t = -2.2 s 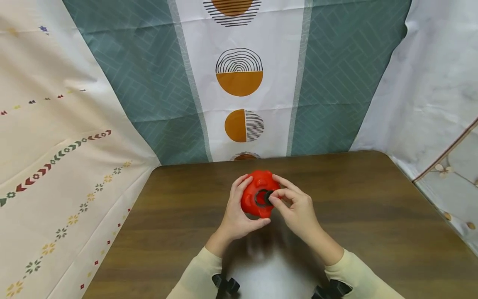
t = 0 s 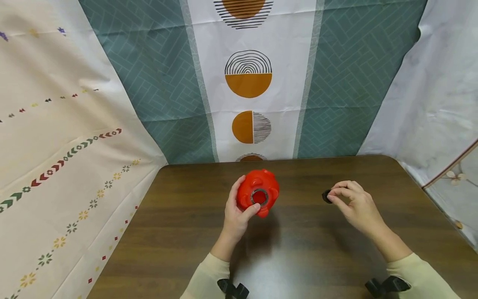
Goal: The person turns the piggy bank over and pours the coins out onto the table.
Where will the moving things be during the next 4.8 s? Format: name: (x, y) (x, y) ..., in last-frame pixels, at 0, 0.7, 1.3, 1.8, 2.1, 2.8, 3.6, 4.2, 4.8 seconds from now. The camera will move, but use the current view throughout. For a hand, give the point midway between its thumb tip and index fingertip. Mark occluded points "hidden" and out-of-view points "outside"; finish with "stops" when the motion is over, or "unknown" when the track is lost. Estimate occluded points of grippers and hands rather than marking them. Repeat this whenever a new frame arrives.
red piggy bank: (258, 193) (263, 193) (263, 193) (265, 194) (264, 193) (264, 194) (262, 192) (263, 193) (268, 194)
black round stopper: (327, 197) (342, 198) (336, 201) (336, 205) stops
right hand: (329, 199) (341, 199) (335, 203) (335, 206) (335, 205) (333, 204) (293, 187) (276, 189) (274, 190)

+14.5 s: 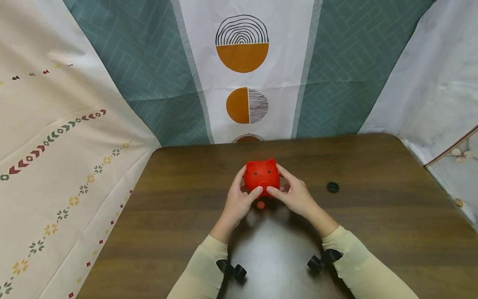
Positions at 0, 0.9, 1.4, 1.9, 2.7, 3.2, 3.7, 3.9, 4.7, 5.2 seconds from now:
red piggy bank: (261, 178) (262, 176) (262, 175) (263, 165) (263, 173) (261, 167) (261, 177) (261, 166) (262, 165) (262, 173)

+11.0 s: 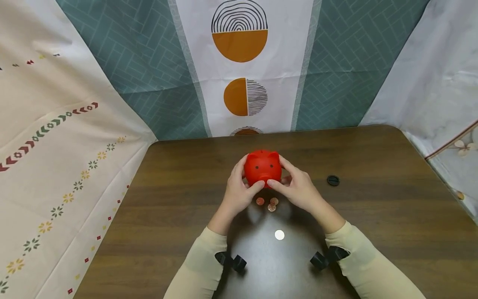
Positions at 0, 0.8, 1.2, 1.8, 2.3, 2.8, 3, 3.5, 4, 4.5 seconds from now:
red piggy bank: (263, 169) (262, 169) (262, 169) (261, 158) (263, 167) (262, 166) (262, 168) (263, 166) (262, 156) (262, 158)

